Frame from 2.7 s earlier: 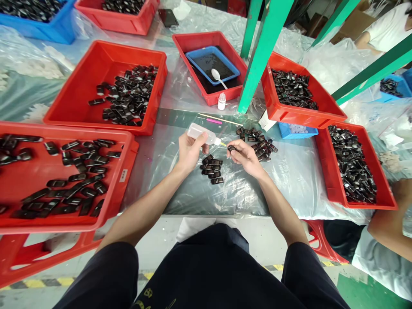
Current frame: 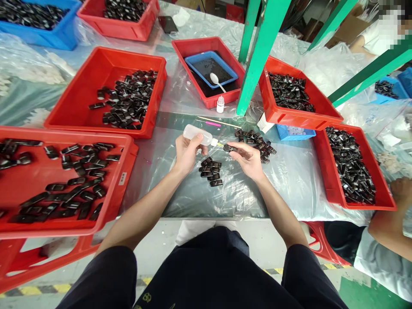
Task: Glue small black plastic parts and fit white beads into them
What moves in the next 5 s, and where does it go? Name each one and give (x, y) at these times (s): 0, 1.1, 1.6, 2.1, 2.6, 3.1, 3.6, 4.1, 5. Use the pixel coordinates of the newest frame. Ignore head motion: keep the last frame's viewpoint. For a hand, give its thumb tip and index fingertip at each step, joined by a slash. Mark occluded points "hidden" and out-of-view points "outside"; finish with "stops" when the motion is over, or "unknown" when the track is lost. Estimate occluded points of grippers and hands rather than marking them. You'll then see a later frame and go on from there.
translucent glue bottle: (199, 135) (191, 131) (192, 131) (194, 132) (194, 133) (196, 133) (200, 135) stops
small black plastic part: hidden (241, 147) (237, 145) (241, 142) (239, 154) (239, 151) (230, 149) stops
left hand: (204, 132)/(205, 138) (194, 124)/(196, 134) (196, 125)/(198, 135) (199, 127)/(200, 137) (198, 127)/(199, 136) (201, 128)/(201, 137) (206, 130)/(205, 137) (206, 131)/(206, 138) (208, 134)/(208, 143)
right hand: (228, 151)/(225, 145) (241, 149)/(240, 149) (235, 147)/(242, 148) (240, 141)/(240, 140) (231, 153)/(233, 155) (230, 152)/(233, 147) (228, 151)/(228, 144) stops

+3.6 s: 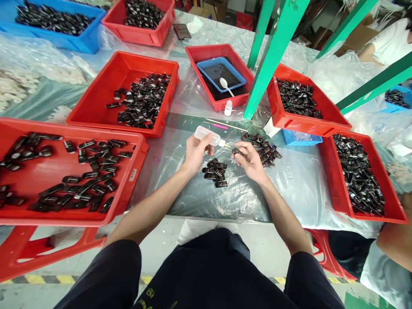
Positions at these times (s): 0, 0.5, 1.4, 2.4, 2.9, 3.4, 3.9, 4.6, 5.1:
small black plastic part: (237, 151) (237, 151) (236, 153) (237, 153) (237, 152) (236, 152) (236, 153) (238, 151) (221, 165)
left hand: (215, 132)/(213, 138) (215, 133)/(214, 140) (218, 136)/(216, 144) (217, 136)/(215, 144) (217, 135)/(215, 145) (216, 135)/(215, 142) (217, 136)/(215, 144) (213, 131)/(213, 139) (208, 127)/(208, 137)
right hand: (235, 153)/(235, 146) (235, 153)/(235, 146) (234, 156)/(233, 148) (233, 155)/(234, 148) (232, 156)/(233, 149) (238, 152)/(230, 153) (238, 152)/(231, 158) (241, 149)/(234, 158) (220, 167)/(214, 161)

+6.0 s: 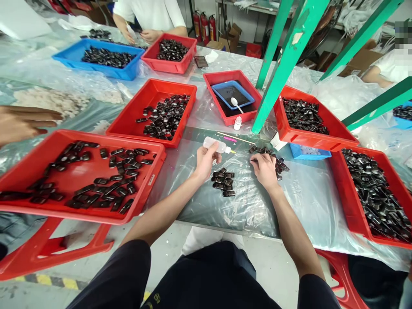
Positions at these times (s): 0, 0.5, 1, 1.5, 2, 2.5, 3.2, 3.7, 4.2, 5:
small black plastic part: (254, 160) (248, 169) (246, 166) (244, 161) stops
left hand: (220, 141)/(221, 149) (221, 141)/(222, 150) (220, 141)/(220, 149) (225, 144)/(223, 151) (227, 147)/(224, 153) (228, 147)/(223, 153) (227, 147)/(224, 154) stops
right hand: (252, 161)/(250, 161) (243, 168)/(244, 167) unknown

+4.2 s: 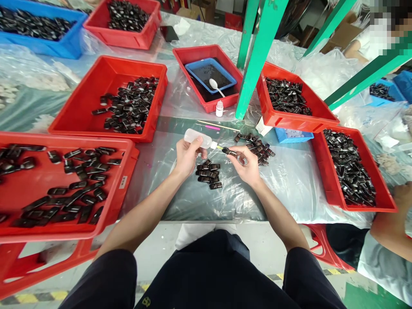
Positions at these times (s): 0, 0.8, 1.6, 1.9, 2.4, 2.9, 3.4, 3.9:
translucent glue bottle: (199, 138) (197, 138) (186, 133) stops
small black plastic part: (228, 151) (227, 152) (215, 166) stops
small black plastic part: hidden hidden hidden (254, 154) (252, 150) (234, 149) (244, 147) (236, 157)
left hand: (205, 136)/(206, 143) (203, 135)/(204, 142) (185, 123)/(190, 137) (184, 123)/(189, 136) (184, 122)/(188, 136) (185, 123)/(188, 136) stops
right hand: (227, 156)/(227, 151) (226, 156)/(227, 151) (224, 159)/(220, 153) (257, 156)/(247, 151) (249, 152)/(246, 148) (232, 150)/(237, 149) (236, 146)/(240, 148) (231, 157)/(233, 155)

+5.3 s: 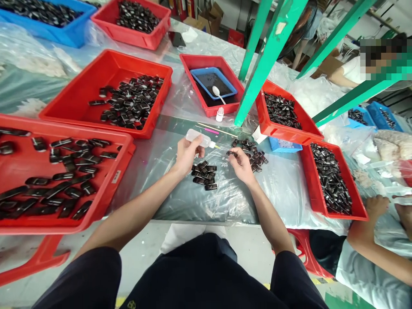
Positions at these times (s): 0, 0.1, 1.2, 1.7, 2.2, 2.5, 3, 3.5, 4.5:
left hand: (205, 135)/(204, 144) (207, 136)/(205, 144) (211, 139)/(206, 147) (211, 140)/(206, 147) (211, 139)/(206, 148) (210, 139)/(206, 147) (209, 137)/(206, 146) (208, 138)/(206, 146) (198, 131)/(200, 141)

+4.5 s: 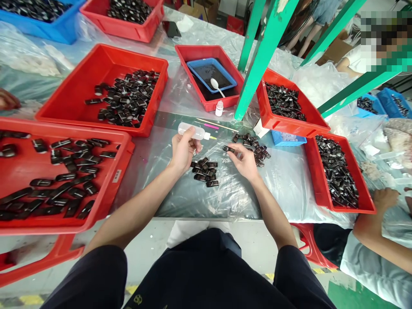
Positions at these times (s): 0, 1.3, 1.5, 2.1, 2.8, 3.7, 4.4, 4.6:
translucent glue bottle: (192, 131) (194, 133) (200, 136) (202, 138) (195, 134) (190, 130) stops
small black plastic part: hidden (236, 146) (229, 152) (229, 152) (235, 145) (237, 148) (240, 151) (241, 153)
left hand: (196, 126)/(199, 137) (199, 128)/(201, 138) (205, 133)/(205, 139) (208, 136)/(207, 141) (195, 122)/(199, 135) (184, 114)/(191, 131) stops
right hand: (226, 152)/(226, 148) (235, 148)/(233, 148) (229, 154)/(226, 153) (227, 155)/(226, 154) (233, 147)/(239, 147) (233, 149)/(237, 150) (233, 148)/(232, 153) (233, 149)/(236, 157)

